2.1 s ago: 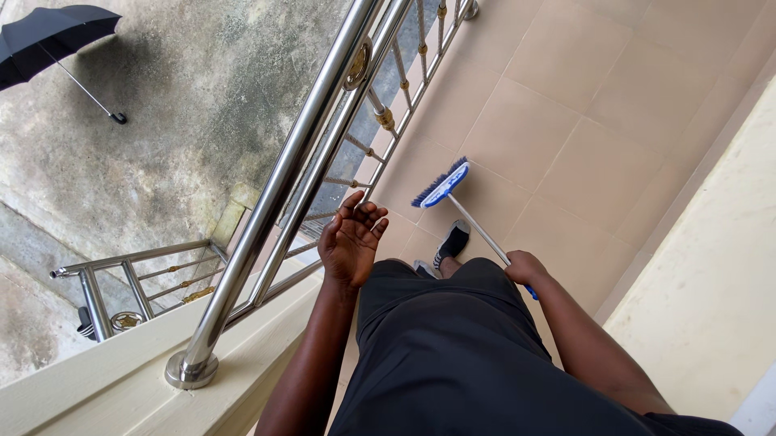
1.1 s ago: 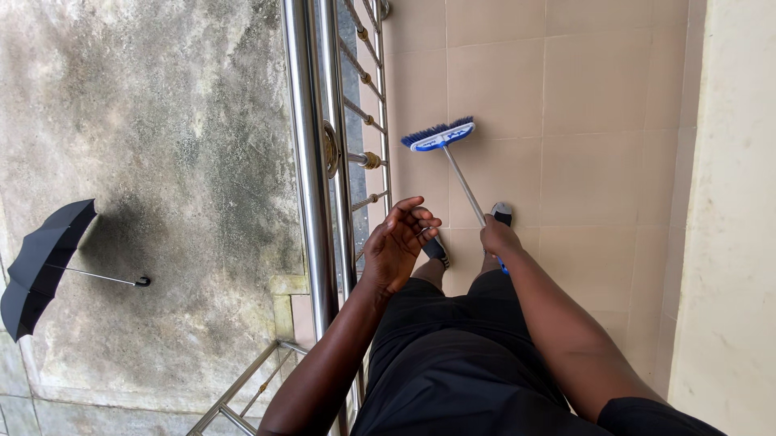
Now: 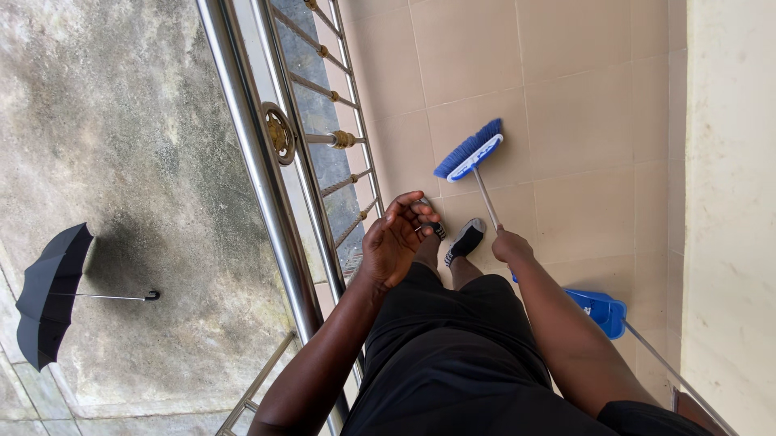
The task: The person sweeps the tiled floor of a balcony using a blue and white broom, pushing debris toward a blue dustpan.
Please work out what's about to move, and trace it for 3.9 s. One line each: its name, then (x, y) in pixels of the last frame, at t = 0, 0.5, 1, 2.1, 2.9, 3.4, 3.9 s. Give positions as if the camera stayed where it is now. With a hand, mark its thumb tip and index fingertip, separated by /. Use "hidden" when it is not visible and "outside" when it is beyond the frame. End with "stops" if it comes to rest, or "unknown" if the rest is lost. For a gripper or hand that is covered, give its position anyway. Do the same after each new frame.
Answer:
blue and white broom: (483, 190) (495, 187) (537, 237) (549, 249) (588, 240) (634, 242) (656, 259)
left hand: (391, 212)/(420, 195) (442, 243)/(470, 224) (460, 274)/(484, 255) (542, 306)/(562, 287) (628, 260)/(646, 251) (671, 224)/(686, 221) (745, 289)/(750, 279)
right hand: (502, 241)/(500, 224) (517, 248)/(513, 230) (554, 296)/(550, 276) (558, 304)/(554, 283) (586, 281)/(578, 282) (621, 313)/(617, 300) (656, 315)/(659, 295)

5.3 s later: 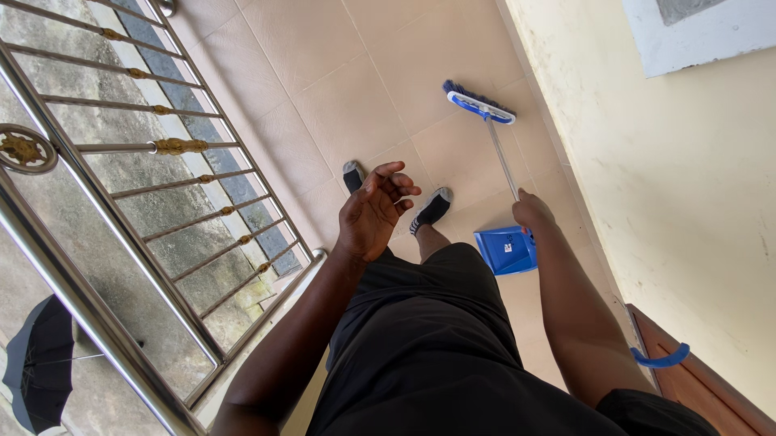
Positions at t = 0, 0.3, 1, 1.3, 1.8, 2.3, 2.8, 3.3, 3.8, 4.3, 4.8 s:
blue and white broom: (497, 145) (475, 202) (432, 221) (449, 191) (469, 225) (474, 242) (482, 185) (479, 169) (478, 179) (449, 112) (460, 59)
left hand: (371, 182)/(401, 165) (338, 205)/(367, 183) (274, 258)/(304, 236) (272, 273)/(303, 250) (324, 287)/(350, 255) (362, 306)/(382, 273) (378, 308)/(395, 272) (366, 283)/(385, 250) (313, 195)/(334, 164) (296, 136)/(323, 110) (309, 93)/(334, 66)
right hand: (523, 206)/(525, 190) (508, 244)/(503, 232) (470, 251)/(463, 237) (477, 243)/(478, 226) (502, 268)/(503, 256) (504, 268)/(504, 266) (517, 230)/(512, 222) (520, 207)/(522, 205) (515, 204)/(517, 206) (480, 145)/(478, 140) (503, 100)/(504, 96)

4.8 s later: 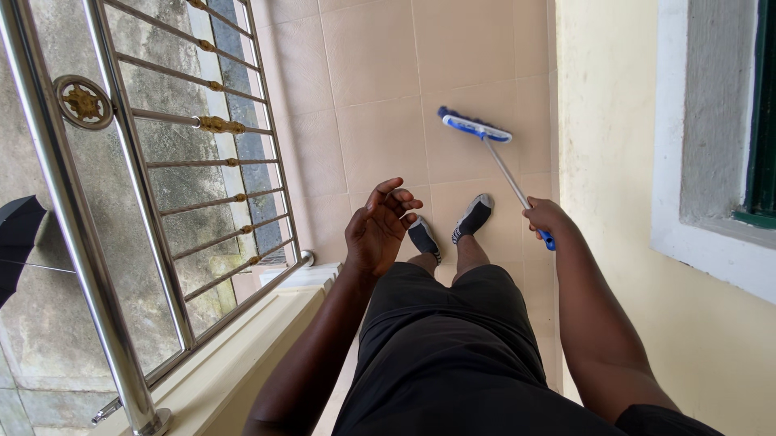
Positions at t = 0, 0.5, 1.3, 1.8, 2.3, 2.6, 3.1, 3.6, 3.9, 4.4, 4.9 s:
blue and white broom: (500, 162) (517, 189) (542, 130) (545, 111) (540, 41) (543, 57) (541, 28) outside outside outside outside
left hand: (372, 203)/(400, 181) (415, 179)/(440, 158) (464, 107)/(487, 92) outside outside outside outside outside outside outside outside
right hand: (523, 214)/(524, 207) (546, 222)/(546, 223) (574, 183)/(573, 183) (570, 156)/(565, 154) (568, 90)/(567, 84) (560, 98)/(560, 97) (563, 84)/(561, 81) outside outside outside outside

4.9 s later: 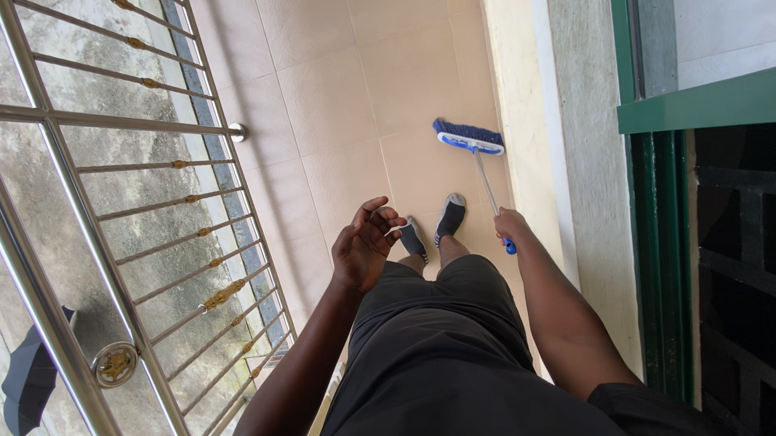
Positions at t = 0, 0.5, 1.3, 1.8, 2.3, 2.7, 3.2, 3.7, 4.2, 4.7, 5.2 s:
blue and white broom: (484, 176) (474, 180) (473, 221) (484, 244) (490, 293) (488, 284) (490, 295) (496, 334) (473, 291) (451, 281) (432, 256)
left hand: (359, 221)/(385, 199) (355, 239)/(384, 221) (341, 262)/(370, 246) (361, 293)/(389, 274) (374, 337)/(399, 317) (368, 355)/(393, 333) (381, 374)/(404, 351) (385, 393)/(408, 369) (365, 408)/(388, 380) (325, 390)/(348, 362) (286, 355)/(311, 331)
right hand: (495, 213)/(496, 211) (489, 230)/(493, 216) (479, 258)/(477, 260) (495, 293)/(498, 278) (504, 338)/(506, 322) (501, 334)/(503, 318) (508, 355)/(509, 335) (513, 392)/(515, 372) (486, 333)/(486, 317) (473, 322)/(473, 304) (447, 291)/(448, 278)

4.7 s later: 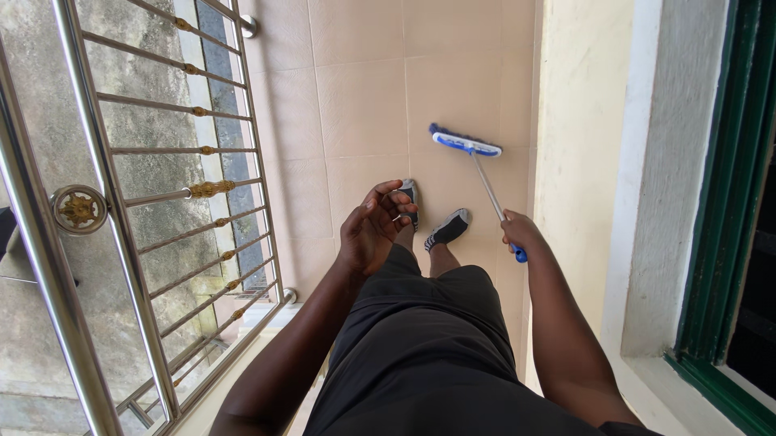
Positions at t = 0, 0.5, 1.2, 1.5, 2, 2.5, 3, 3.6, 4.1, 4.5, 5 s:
blue and white broom: (485, 179) (466, 153) (448, 169) (452, 218) (450, 226) (427, 222) (411, 278) (430, 295) (470, 294) (478, 316) (496, 340)
left hand: (372, 200)/(398, 183) (325, 156)/(355, 144) (306, 188)/(335, 172) (318, 247)/(344, 223) (325, 322)/(348, 292) (288, 351)/(313, 319) (264, 372)/(288, 342) (293, 393)/(316, 364) (357, 431)/(376, 399) outside/(392, 416) outside
right hand: (505, 224)/(504, 210) (479, 191)/(478, 182) (462, 206)/(465, 194) (477, 253)/(477, 238) (473, 258)/(471, 245) (453, 260)/(452, 245) (440, 306)/(439, 293) (457, 330)/(457, 316) (486, 334)/(489, 313) (511, 364)/(512, 344) (514, 378)/(517, 360)

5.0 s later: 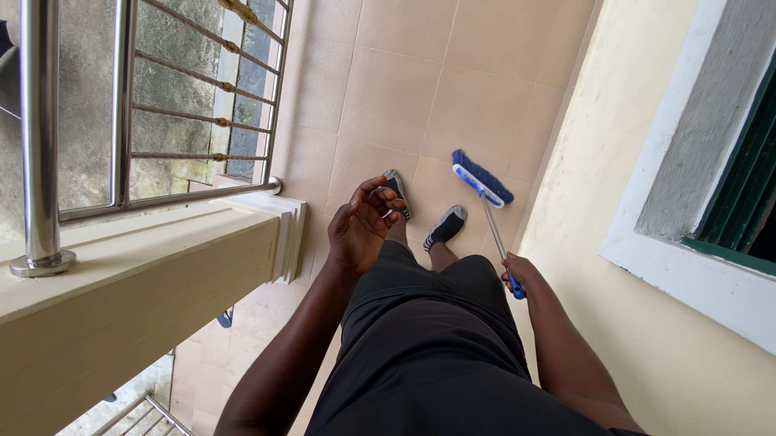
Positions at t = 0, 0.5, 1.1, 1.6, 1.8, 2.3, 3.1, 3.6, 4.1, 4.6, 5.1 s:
blue and white broom: (491, 219) (497, 199) (451, 201) (417, 223) (422, 188) (399, 229) (439, 256) (464, 269) (464, 253) (404, 264) (378, 245)
left hand: (357, 198)/(384, 178) (347, 226)/(374, 205) (270, 263)/(299, 238) (235, 268)/(266, 243) (232, 267)/(263, 242) (235, 258)/(265, 235) (293, 272)/(326, 251) (316, 282)/(346, 262) (299, 282)/(331, 262) (250, 279)/(281, 258) (187, 289)/(221, 261)
right hand: (502, 258)/(507, 248) (506, 243)/(509, 232) (461, 243)/(467, 232) (435, 265)/(438, 256) (436, 230)/(443, 219) (422, 265)/(423, 260) (449, 313)/(446, 306) (462, 304)/(458, 306) (465, 288)/(463, 284) (421, 310)/(419, 296) (384, 304)/(392, 277)

